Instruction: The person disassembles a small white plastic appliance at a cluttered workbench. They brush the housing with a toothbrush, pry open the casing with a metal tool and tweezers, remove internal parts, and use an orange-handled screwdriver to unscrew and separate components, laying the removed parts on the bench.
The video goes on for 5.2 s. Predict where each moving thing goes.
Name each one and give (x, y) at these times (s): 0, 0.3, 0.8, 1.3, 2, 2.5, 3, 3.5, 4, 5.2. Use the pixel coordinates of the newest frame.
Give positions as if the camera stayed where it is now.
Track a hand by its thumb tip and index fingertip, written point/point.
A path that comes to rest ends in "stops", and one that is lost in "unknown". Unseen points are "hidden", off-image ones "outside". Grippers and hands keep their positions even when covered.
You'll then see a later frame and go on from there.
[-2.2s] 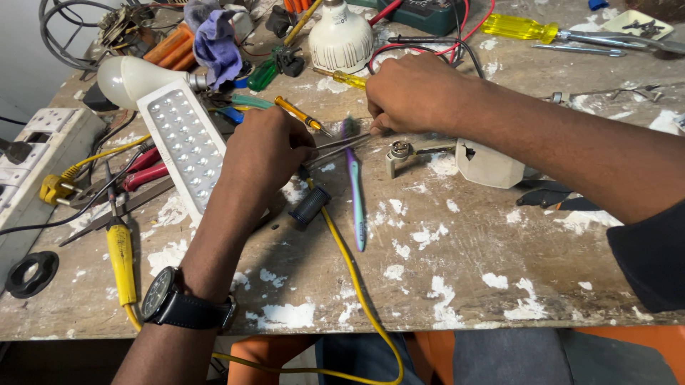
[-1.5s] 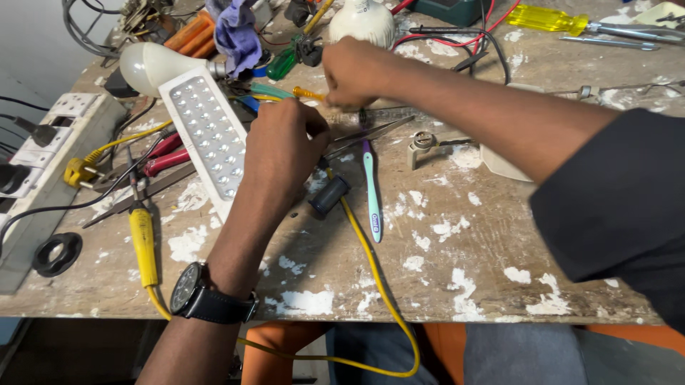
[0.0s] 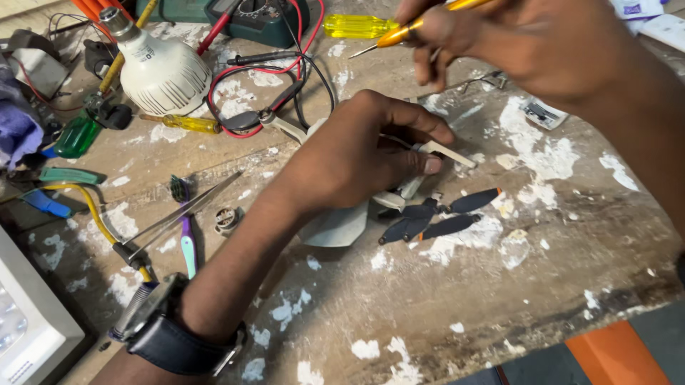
orange precision screwdriver: (420, 27) (547, 84) (523, 107) (492, 102) (487, 116) (509, 120) (502, 123) (493, 124) (505, 152) (453, 160)
white plastic drone body with folding arms: (342, 209) (332, 192) (335, 196) (334, 197) (335, 197) (336, 196) (335, 195) (334, 196) (334, 216) (335, 215)
left hand: (440, 168)/(452, 141) (403, 151)/(433, 133) (387, 152)/(420, 136) (381, 153)/(422, 135) (383, 142)/(421, 129) (384, 143)/(422, 127) (384, 155)/(421, 125) (383, 155)/(424, 124) (386, 170)/(417, 142) (377, 169)/(425, 128)
right hand: (440, 36)/(426, 30) (460, 70)/(465, 75) (482, 146)/(459, 121) (450, 143)/(434, 124) (442, 153)/(424, 139) (449, 133)/(463, 144) (471, 156)/(438, 155) (482, 153)/(447, 140) (442, 177)/(413, 155) (494, 179)/(476, 160)

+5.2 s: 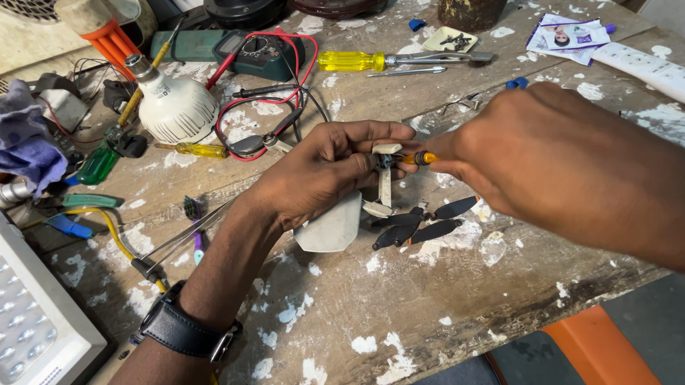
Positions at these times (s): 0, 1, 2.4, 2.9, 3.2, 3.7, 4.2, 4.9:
orange precision screwdriver: (428, 158) (406, 170) (404, 170) (405, 171) (409, 172) (404, 168) (423, 161) (422, 167)
right hand: (461, 172)/(448, 159) (418, 183)/(440, 178) (436, 171)/(425, 170) (437, 183)/(451, 172) (444, 201)/(455, 157) (439, 177)/(461, 158) (448, 187)/(478, 154) (446, 200)/(425, 132)

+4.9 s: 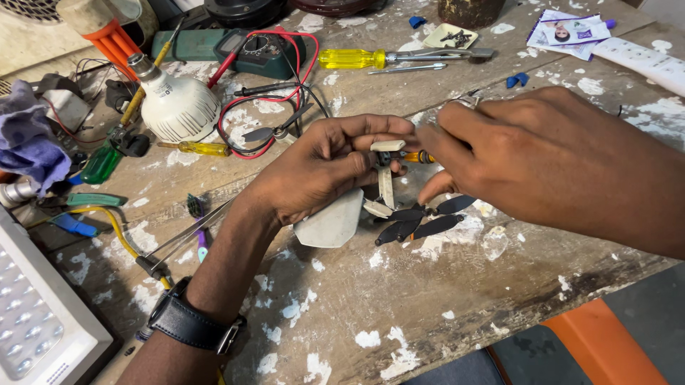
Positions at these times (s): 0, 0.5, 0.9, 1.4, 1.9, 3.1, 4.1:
orange precision screwdriver: (424, 157) (409, 157) (459, 151) (417, 154) (406, 157) (433, 162) (477, 160)
left hand: (372, 168)/(406, 129) (372, 169)/(408, 128) (374, 171)/(408, 131) (376, 173)/(411, 139) (373, 168)/(404, 136) (389, 168)/(401, 159) (372, 185)/(407, 147)
right hand: (448, 190)/(426, 123) (455, 171)/(433, 163) (427, 173)/(424, 132) (440, 175)/(474, 161) (430, 159)/(446, 155) (412, 200)/(395, 132) (445, 175)/(448, 156)

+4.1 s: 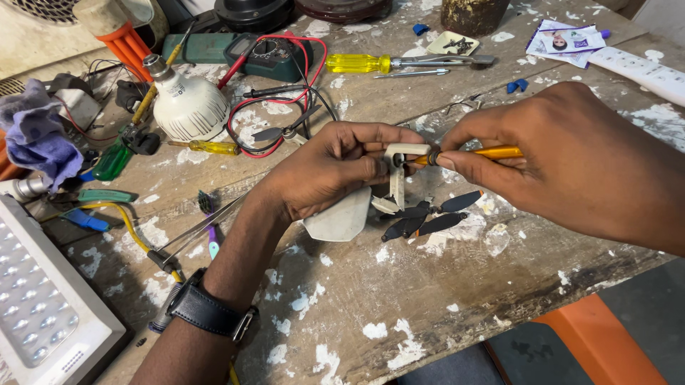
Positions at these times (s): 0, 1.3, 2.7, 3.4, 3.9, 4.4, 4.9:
orange precision screwdriver: (484, 154) (495, 161) (474, 150) (490, 148) (502, 147) (474, 150) (463, 156)
white plastic drone body with folding arms: (344, 210) (359, 211) (388, 203) (380, 207) stops
left hand: (384, 178)/(417, 144) (399, 169)/(423, 149) (423, 168)/(450, 144) (420, 164)/(443, 137) (423, 162)/(441, 129) (424, 165)/(440, 132) (424, 162)/(446, 127)
right hand: (454, 168)/(456, 151) (474, 171)/(458, 155) (520, 147)/(506, 132) (494, 194)/(485, 176) (480, 163)/(504, 149) (500, 164)/(498, 144) (500, 196)/(487, 140)

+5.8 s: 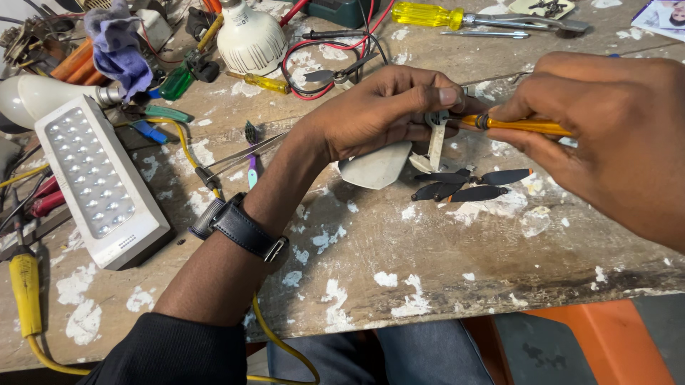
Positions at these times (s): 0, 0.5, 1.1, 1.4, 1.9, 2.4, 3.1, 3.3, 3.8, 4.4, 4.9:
orange precision screwdriver: (519, 125) (504, 118) (508, 127) (534, 123) (482, 113) (464, 115) (462, 110) (498, 104) (505, 95) (467, 108) (467, 113)
left hand: (445, 100)/(468, 110) (446, 90)/(467, 104) (448, 94)/(466, 106) (445, 94)/(466, 108) (447, 93)/(463, 107) (441, 89)/(462, 103) (442, 92)/(463, 102) (440, 88)/(462, 101) (441, 90)/(463, 104) (437, 85)/(460, 98) (438, 89)/(460, 105)
right hand: (509, 147)/(507, 119) (509, 148)/(535, 115) (500, 152)/(487, 116) (492, 144)/(523, 116) (491, 136)/(509, 117) (507, 143)/(494, 125) (499, 139)/(481, 112) (486, 134)/(504, 82) (496, 130)/(484, 100) (483, 125)/(495, 99) (508, 139)/(493, 115)

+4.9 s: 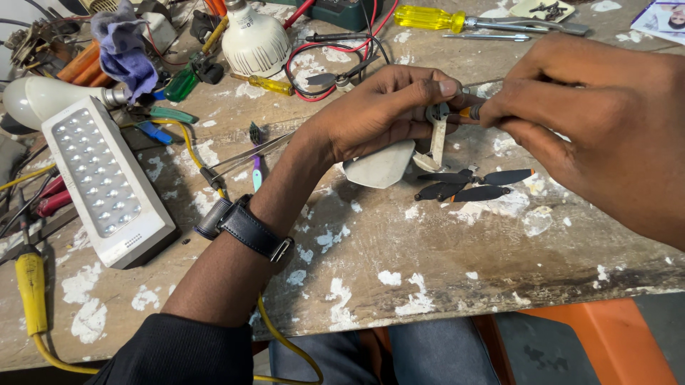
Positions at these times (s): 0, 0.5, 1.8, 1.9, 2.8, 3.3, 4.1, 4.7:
orange precision screwdriver: (472, 112) (468, 110) (577, 68) (594, 33) (453, 147) (448, 137) (449, 139) (432, 152)
left hand: (444, 89)/(465, 104) (441, 87)/(462, 101) (437, 81)/(466, 97) (437, 80)/(466, 96) (439, 80)/(454, 104) (445, 79)/(451, 109) (442, 81)/(457, 103) (436, 137)/(467, 110)
right hand: (512, 137)/(498, 114) (489, 127)/(494, 104) (574, 63)/(556, 44) (604, 52)/(583, 33) (467, 130)/(457, 110) (484, 121)/(455, 103) (481, 119)/(452, 101) (476, 115)/(446, 102)

